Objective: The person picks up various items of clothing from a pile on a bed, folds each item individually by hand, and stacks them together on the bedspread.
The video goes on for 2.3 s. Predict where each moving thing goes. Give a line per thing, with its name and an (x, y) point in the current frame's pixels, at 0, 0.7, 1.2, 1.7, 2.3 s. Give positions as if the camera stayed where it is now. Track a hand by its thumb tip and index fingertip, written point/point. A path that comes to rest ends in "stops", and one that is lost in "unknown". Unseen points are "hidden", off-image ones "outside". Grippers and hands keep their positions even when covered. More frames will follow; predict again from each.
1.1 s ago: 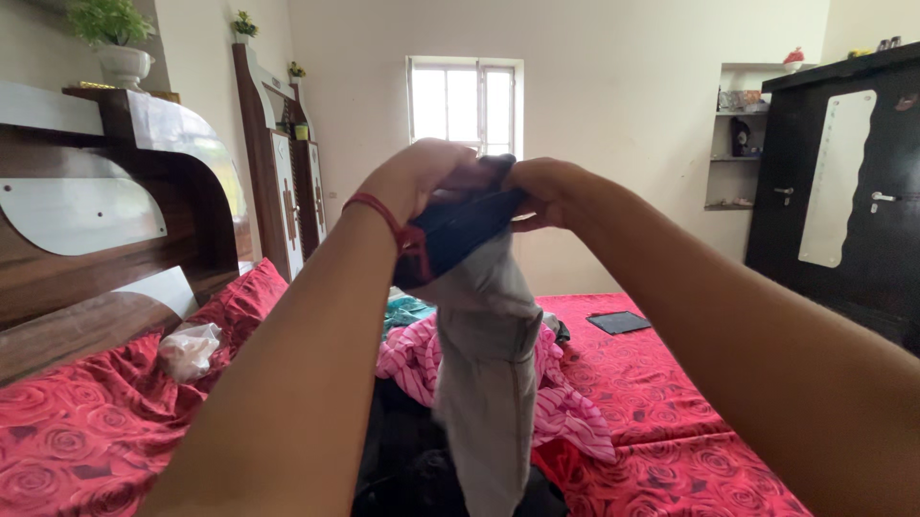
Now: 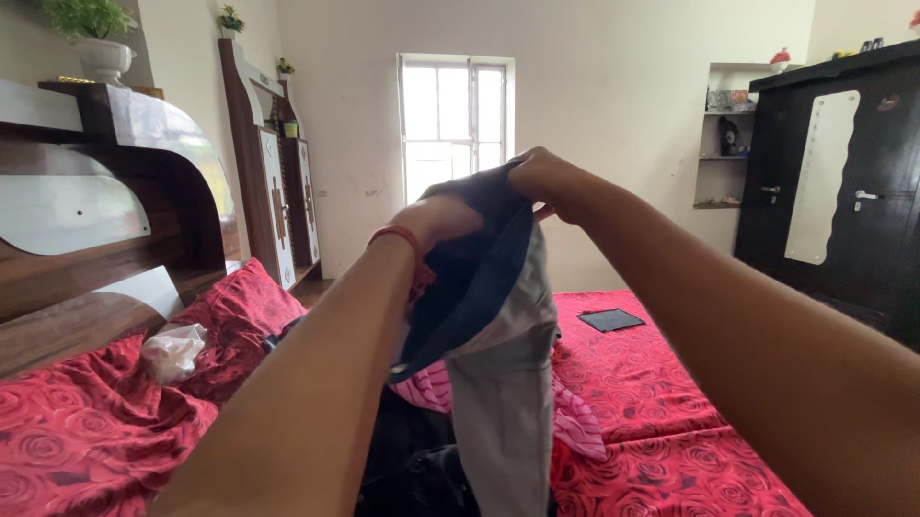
grey and navy blue garment: (489, 309) (509, 312) (483, 335) (530, 314) (543, 286)
left hand: (469, 222)/(466, 223) (467, 196)/(457, 205) (450, 169)/(440, 173) (568, 151)/(571, 142) (502, 186)/(495, 184)
right hand: (504, 189)/(496, 190) (504, 182)/(506, 165) (436, 205)/(429, 220) (451, 226)/(441, 243) (487, 188)/(480, 199)

